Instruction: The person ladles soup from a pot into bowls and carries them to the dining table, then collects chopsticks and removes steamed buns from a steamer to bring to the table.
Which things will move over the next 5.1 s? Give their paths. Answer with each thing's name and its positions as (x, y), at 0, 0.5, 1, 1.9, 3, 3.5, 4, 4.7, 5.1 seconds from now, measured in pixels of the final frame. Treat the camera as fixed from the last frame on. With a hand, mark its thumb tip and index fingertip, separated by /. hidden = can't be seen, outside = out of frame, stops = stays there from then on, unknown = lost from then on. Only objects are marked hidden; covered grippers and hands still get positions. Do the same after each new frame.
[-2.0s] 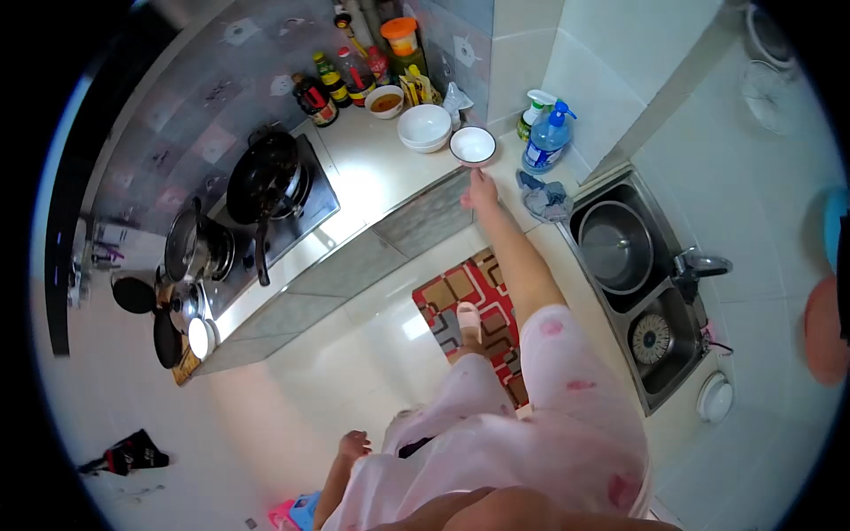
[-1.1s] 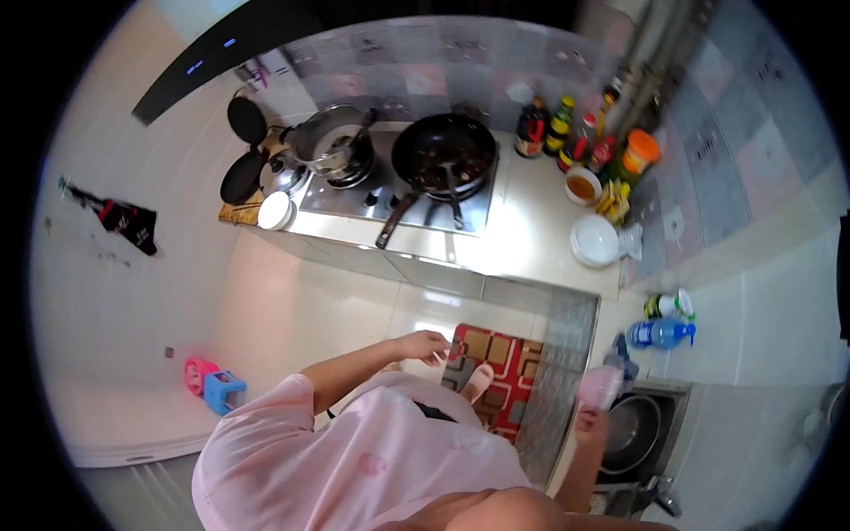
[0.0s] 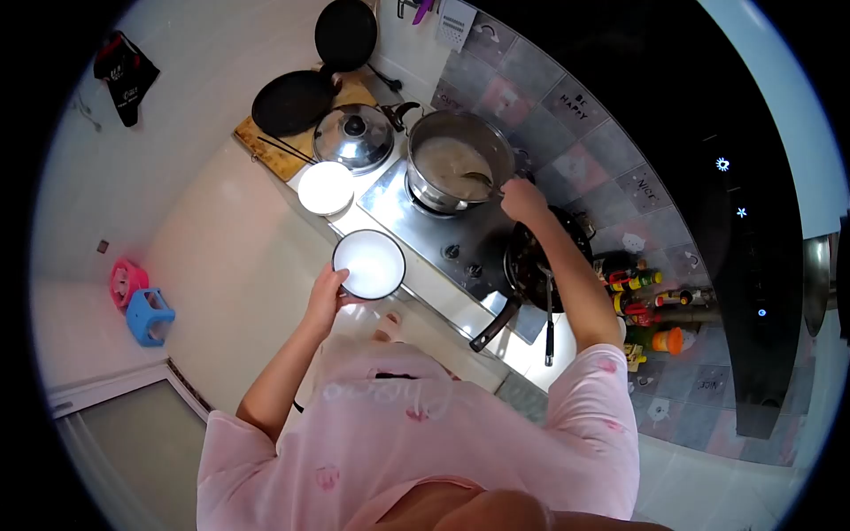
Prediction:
small white bowl with dark rim: (368, 264) (364, 242) (342, 198) (406, 118) (441, 127) (368, 135) (346, 132) (393, 142) (449, 140)
long metal ladle: (489, 186) (458, 167) (466, 184) (492, 165) (500, 155) (487, 172) (455, 182) (486, 173) (501, 169)
left hand: (344, 270)/(353, 260) (337, 245)/(348, 240) (316, 199)/(325, 194) (397, 113)/(382, 107) (420, 117)/(424, 127) (341, 136)/(350, 139) (318, 137)/(330, 136) (371, 140)/(375, 144) (427, 129)/(428, 140)
right hand: (506, 194)/(506, 196) (481, 187)/(474, 177) (479, 185)/(476, 182) (523, 186)/(514, 180) (531, 205)/(521, 185) (493, 193)/(497, 183) (466, 185)/(464, 183) (518, 198)/(512, 192) (544, 201)/(536, 191)

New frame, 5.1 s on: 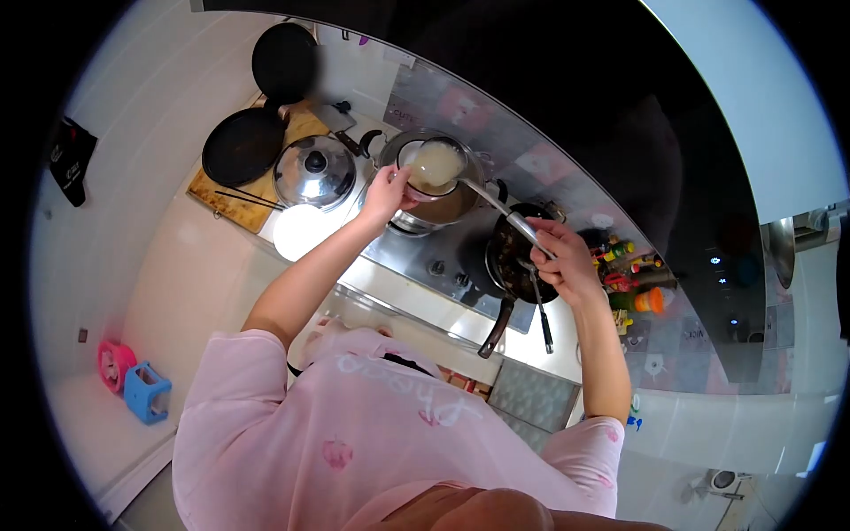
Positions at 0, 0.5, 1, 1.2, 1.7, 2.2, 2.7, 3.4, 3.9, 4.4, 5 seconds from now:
small white bowl with dark rim: (428, 173) (425, 170) (378, 182) (357, 188) (342, 196) (347, 191) (373, 185) (439, 169) (422, 164) (367, 181) (347, 189)
long metal ladle: (483, 194) (473, 192) (460, 179) (457, 183) (448, 214) (428, 197) (467, 189) (494, 181) (480, 177) (455, 191) (424, 201)
left hand: (406, 167)/(407, 176) (403, 165)/(407, 171) (353, 183)/(359, 185) (332, 195)/(339, 194) (314, 206)/(324, 204) (318, 201)/(328, 198) (350, 189)/(355, 190) (417, 161)/(420, 170) (399, 160)/(404, 167) (342, 186)/(347, 186) (317, 199)/(326, 196)
right hand: (541, 233)/(530, 223) (517, 260)/(516, 236) (486, 209)/(485, 199) (477, 203)/(474, 193) (470, 216)/(467, 214) (461, 221)/(455, 216) (511, 217)/(503, 211) (541, 236)/(538, 217) (524, 240)/(522, 219) (473, 213)/(472, 202) (455, 218)/(450, 215)

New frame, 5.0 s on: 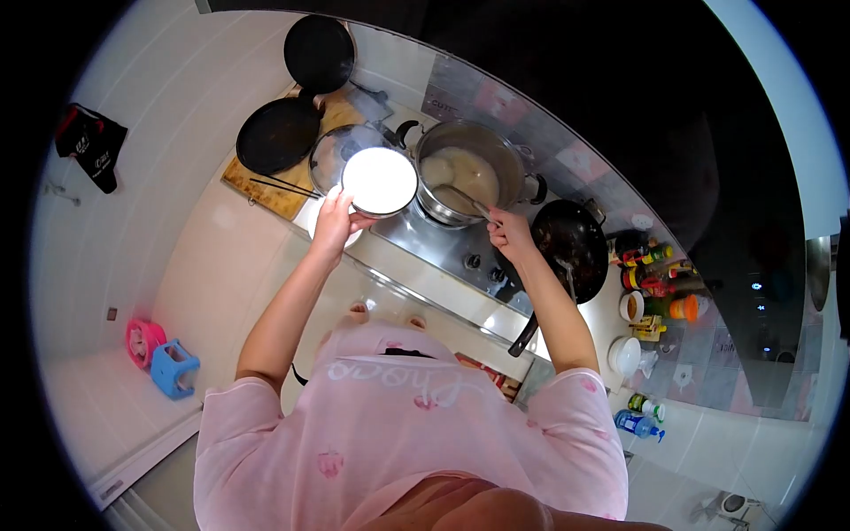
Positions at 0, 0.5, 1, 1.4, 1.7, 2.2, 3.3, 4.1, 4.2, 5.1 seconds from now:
small white bowl with dark rim: (380, 181) (406, 182) (434, 172) (436, 165) (416, 154) (362, 165) outside outside outside outside
long metal ladle: (461, 194) (491, 198) (509, 190) (505, 182) (478, 176) (479, 168) hidden hidden hidden hidden
left hand: (349, 190)/(359, 187) (375, 184)/(384, 184) (417, 169)/(423, 174) (421, 162)/(427, 166) (405, 153)/(413, 159) (360, 172)/(365, 168) outside outside outside outside
right hand: (492, 213)/(487, 209) (523, 229)/(518, 220) (572, 236)/(561, 225) (554, 249)/(554, 227) (525, 261)/(522, 232) (533, 229)/(523, 213) (362, 375)/(345, 353) outside outside outside

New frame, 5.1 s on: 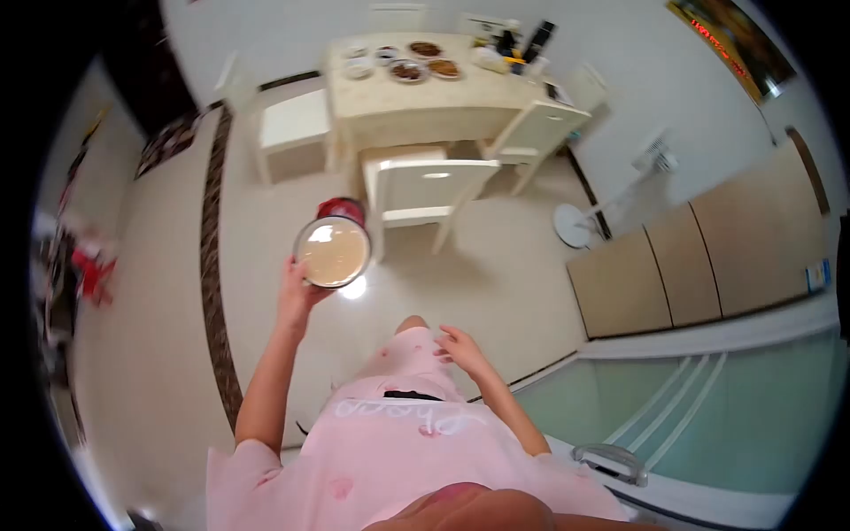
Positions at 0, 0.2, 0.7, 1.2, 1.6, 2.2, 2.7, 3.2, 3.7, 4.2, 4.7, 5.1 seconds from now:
small white bowl with dark rim: (332, 252) (349, 158) (373, 67) (373, 54) (381, 58) (414, 45) hidden hidden hidden hidden hidden hidden
left hand: (302, 261)/(304, 253) (316, 174)/(318, 173) (351, 88)/(351, 92) (362, 74)/(366, 77) (372, 74)/(376, 78) (357, 110)/(356, 115) (404, 305)/(400, 297) (501, 486)/(497, 480) outside outside outside outside
right hand: (438, 336)/(440, 324) (425, 240)/(430, 222) (379, 106)/(408, 74) (375, 82)/(402, 63) (379, 81)/(405, 69) (428, 85)/(434, 88) (507, 510)/(489, 508) outside outside outside outside outside

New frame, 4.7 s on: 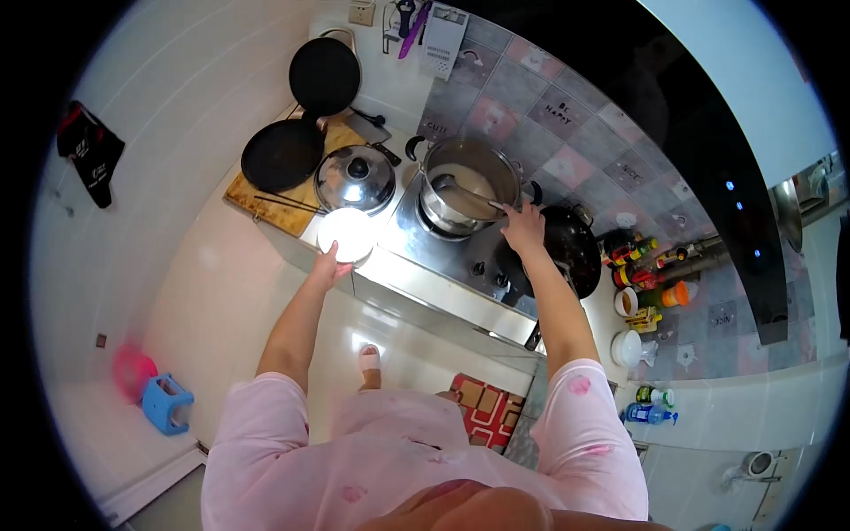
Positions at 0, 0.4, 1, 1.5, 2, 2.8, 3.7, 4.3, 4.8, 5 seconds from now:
long metal ladle: (471, 194) (468, 187) (478, 209) (510, 196) (475, 196) (544, 173) (532, 180) (500, 185) (478, 197) (489, 193)
plain white bowl: (345, 235) (346, 237) (380, 239) (401, 256) (395, 224) (456, 174) (485, 163) (410, 181) (405, 182) (413, 181)
left hand: (337, 242)/(335, 247) (334, 249)/(335, 248) (363, 255)/(360, 248) (382, 271)/(372, 265) (373, 239)/(366, 235) (445, 165)/(426, 173) (467, 154)/(460, 160) (388, 188)/(378, 188) (380, 188)/(374, 189) (390, 187)/(383, 187)
right hand: (507, 226)/(507, 206) (497, 204)/(492, 201) (513, 217)/(500, 210) (522, 195)/(517, 194) (492, 201)/(487, 199) (587, 198)/(573, 191) (571, 232)/(564, 212) (516, 208)/(513, 199) (498, 208)/(490, 203) (517, 212)/(508, 205)

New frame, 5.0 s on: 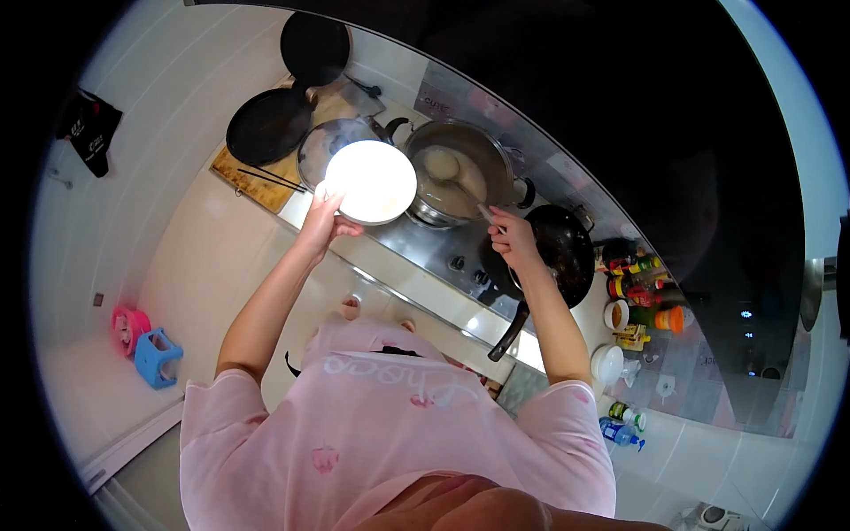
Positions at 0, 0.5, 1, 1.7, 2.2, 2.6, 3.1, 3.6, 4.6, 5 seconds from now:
long metal ladle: (467, 192) (516, 185) (532, 176) (495, 182) (462, 182) (450, 195) (508, 184) (512, 196) (482, 190) (452, 189)
plain white bowl: (369, 182) (424, 171) (462, 162) (400, 171) (351, 188) (361, 184) (404, 178) (459, 169) (377, 177) (347, 182)
left hand: (344, 188)/(342, 183) (406, 166)/(397, 168) (437, 152)/(435, 157) (375, 172)/(374, 173) (325, 193)/(326, 193) (335, 189)/(335, 186) (382, 177)/(377, 179) (438, 158)/(433, 164) (350, 180)/(351, 180) (320, 188)/(322, 188)
right hand: (495, 218)/(489, 207) (565, 229)/(554, 212) (562, 253)/(564, 220) (528, 224)/(523, 204) (475, 198)/(475, 187) (480, 220)/(475, 209) (554, 228)/(546, 211) (554, 255)/(551, 229) (500, 215)/(501, 203) (468, 204)/(466, 195)

